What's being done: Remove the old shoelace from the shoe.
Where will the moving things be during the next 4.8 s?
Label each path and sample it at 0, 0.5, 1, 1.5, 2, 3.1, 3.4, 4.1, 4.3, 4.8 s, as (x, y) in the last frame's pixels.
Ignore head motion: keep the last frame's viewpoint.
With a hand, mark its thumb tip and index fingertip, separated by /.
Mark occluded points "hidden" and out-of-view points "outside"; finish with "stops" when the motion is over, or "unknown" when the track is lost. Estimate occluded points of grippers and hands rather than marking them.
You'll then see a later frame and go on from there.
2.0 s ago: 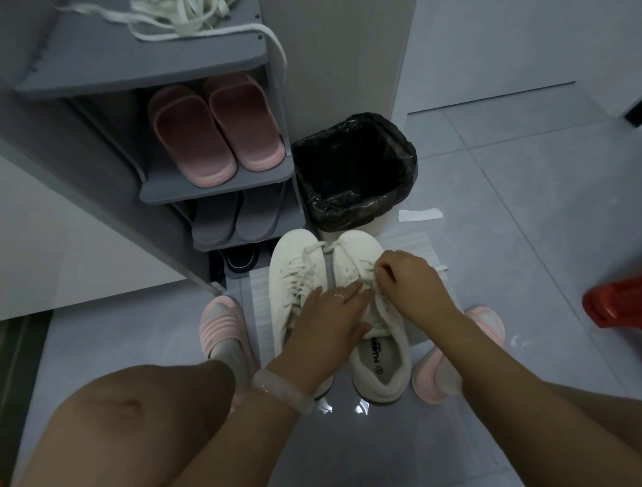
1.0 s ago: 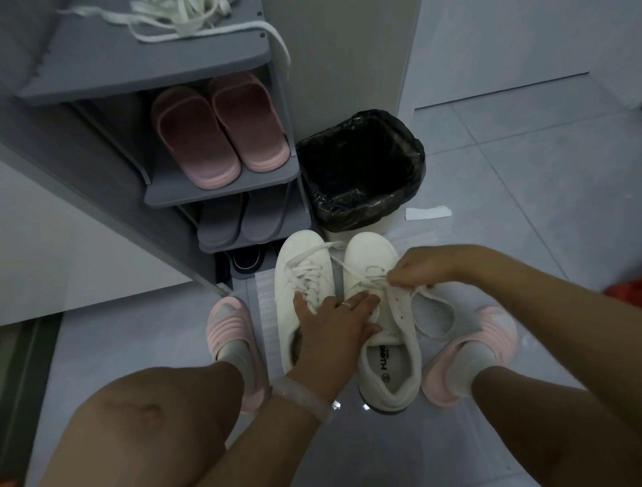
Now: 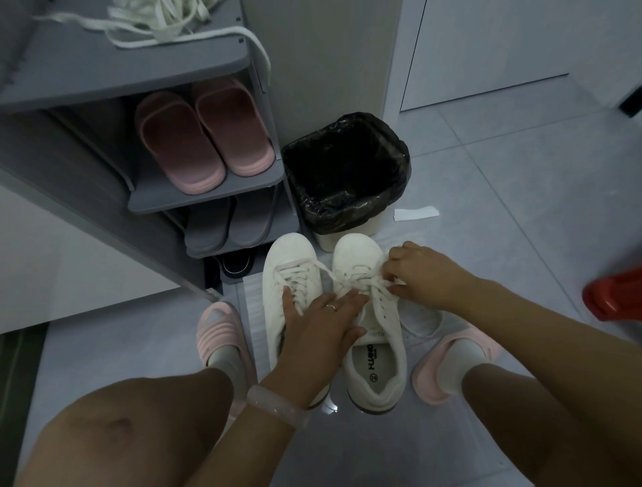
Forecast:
white shoelace: (379, 282) (397, 276) (376, 281) (411, 272) (399, 280) (394, 280) (373, 277) (368, 274) (381, 275) (349, 272)
left hand: (370, 323)/(371, 289) (363, 319)/(367, 286) (362, 319)/(366, 286) (364, 298)/(363, 273) (348, 282)/(360, 266) (339, 234)/(321, 251) (310, 225)/(302, 214) (316, 221)/(310, 231) (346, 276)/(340, 273) (245, 182)/(246, 184)
right hand: (382, 280)/(380, 269) (447, 248)/(434, 225) (383, 275)/(379, 265) (453, 228)/(458, 223) (332, 353)/(354, 280) (335, 370)/(340, 307) stops

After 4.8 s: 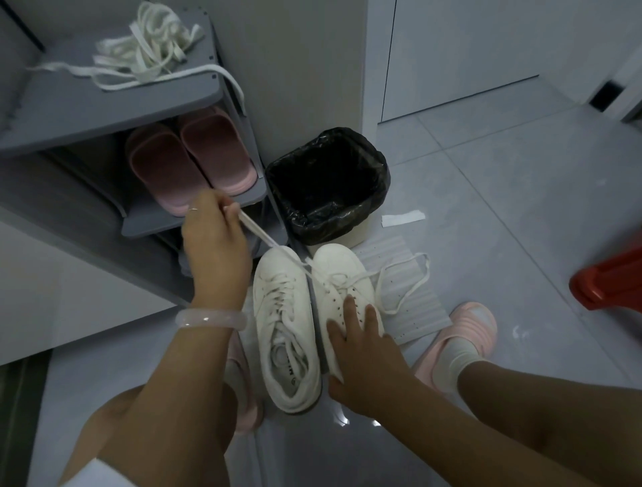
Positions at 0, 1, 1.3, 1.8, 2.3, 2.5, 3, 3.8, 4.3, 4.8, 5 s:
white shoelace: (329, 278) (331, 282) (327, 283) (355, 273) (357, 277) (386, 253) (357, 280) (365, 280) (386, 279) (352, 278) (358, 284)
left hand: (225, 203)/(227, 204) (351, 333)/(360, 296) (355, 329)/(362, 299) (353, 329)/(366, 291) (353, 327)/(364, 291) (356, 326)/(364, 291) (354, 326)/(364, 291) (353, 327)/(363, 291) (353, 326)/(361, 294) (323, 275)/(318, 273) (317, 273)/(318, 275)
right hand: (324, 371)/(327, 314) (346, 283)/(350, 281) (337, 270)/(347, 267) (377, 252)/(367, 240) (408, 208)/(402, 212) (467, 171)/(467, 168) (373, 265)/(373, 259) (373, 271)/(371, 266) (458, 252)/(472, 262) (332, 300)/(335, 277) (317, 344)/(319, 295)

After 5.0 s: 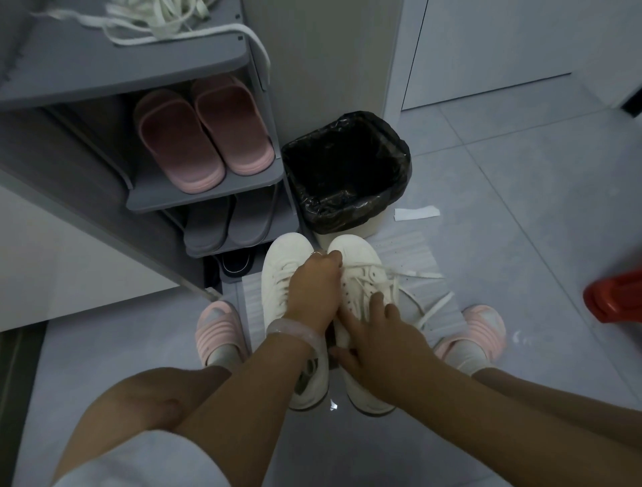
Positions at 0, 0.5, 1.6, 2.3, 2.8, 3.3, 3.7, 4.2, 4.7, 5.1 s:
white shoelace: (373, 279) (345, 244) (333, 270) (314, 238) (337, 219) (384, 229) (399, 232) (363, 208) (353, 187) (333, 180)
left hand: (331, 265)/(331, 267) (287, 202)/(291, 210) (295, 255)/(299, 245) (274, 215)/(275, 224) (333, 245)/(349, 226) (401, 256)/(407, 246) (407, 261)/(415, 267) (304, 195)/(309, 200) (308, 212)/(319, 196) (237, 225)/(248, 227)
right hand: (328, 340)/(333, 288) (329, 350)/(338, 295) (332, 348)/(341, 295) (334, 334)/(339, 291) (366, 316)/(357, 293) (397, 205)/(383, 196) (411, 197)/(387, 174) (400, 201)/(368, 205) (348, 154)/(340, 147) (348, 157)/(340, 137)

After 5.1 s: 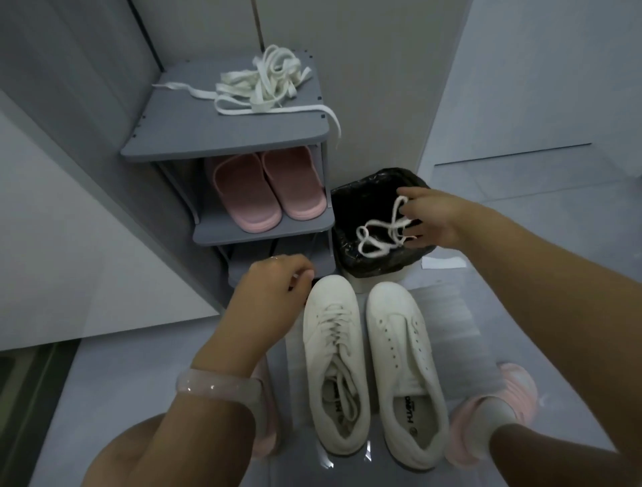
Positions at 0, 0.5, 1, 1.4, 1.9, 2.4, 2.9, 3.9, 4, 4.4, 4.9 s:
white shoelace: (383, 231) (376, 247) stops
white shoelace: (336, 341) (337, 347) (334, 347) (334, 344) (343, 337) (338, 335) (338, 333) (357, 329) (354, 326) (348, 326) (355, 326)
left hand: (308, 268)/(313, 270) (327, 344)/(322, 343) (322, 324)/(311, 319) (326, 368)/(313, 365) (329, 364)/(313, 363) (330, 356)/(316, 348) (332, 348)/(323, 346) (322, 311)/(327, 305) (325, 321)/(321, 304) (299, 297)/(302, 295) (329, 326)/(330, 329)
right hand: (401, 212)/(392, 194) (353, 352)/(353, 346) (351, 338)/(352, 341) (361, 323)/(363, 314) (379, 310)/(377, 304) (376, 370)/(372, 354) (366, 367)/(364, 358) (324, 437)/(339, 386) (323, 437)/(337, 386) (324, 439)/(338, 387) (324, 437)/(339, 394)

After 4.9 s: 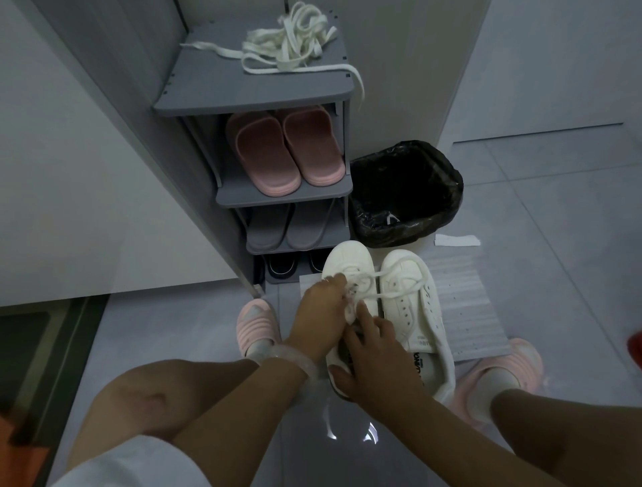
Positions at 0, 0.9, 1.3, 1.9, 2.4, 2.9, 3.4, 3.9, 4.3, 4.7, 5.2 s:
white shoelace: (369, 283) (349, 286) (347, 289) (364, 284) (365, 289) (364, 289) (375, 283) (381, 283) (370, 286) (380, 292) (369, 291)
left hand: (344, 287)/(344, 290) (347, 316)/(336, 297) (341, 311)/(332, 299) (339, 315)/(332, 298) (354, 309)/(339, 307) (352, 307)/(340, 307) (349, 289)/(349, 288) (353, 283)/(355, 297) (287, 223)/(276, 240) (349, 301)/(343, 298) (323, 258)/(328, 242)
right hand: (336, 386)/(350, 351) (361, 293)/(362, 292) (355, 292)/(354, 298) (405, 256)/(413, 246) (385, 306)/(385, 300) (400, 322)/(386, 306) (404, 278)/(401, 252) (339, 426)/(348, 357) (333, 375)/(337, 318) (344, 442)/(359, 375) (333, 374)/(335, 319)

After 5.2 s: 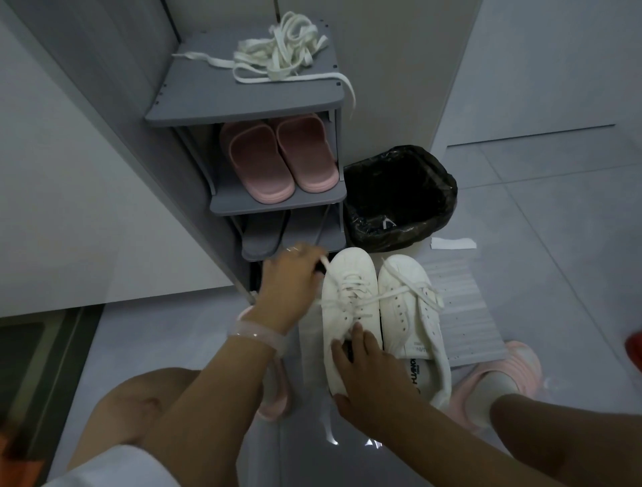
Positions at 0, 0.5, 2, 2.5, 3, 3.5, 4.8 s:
white shoelace: (363, 297) (361, 297) (376, 291) (361, 295) (385, 288) (389, 288) (368, 290)
left hand: (317, 265)/(322, 249) (313, 255)/(311, 256) (319, 319)/(320, 318) (347, 308)/(340, 299) (352, 303)/(346, 293) (357, 283)/(349, 306) (342, 295)/(333, 299)
right hand: (329, 382)/(330, 326) (330, 387)/(331, 335) (440, 246)/(461, 244) (397, 322)/(388, 309) (433, 257)/(435, 251) (321, 419)/(334, 368) (325, 427)/(345, 362)

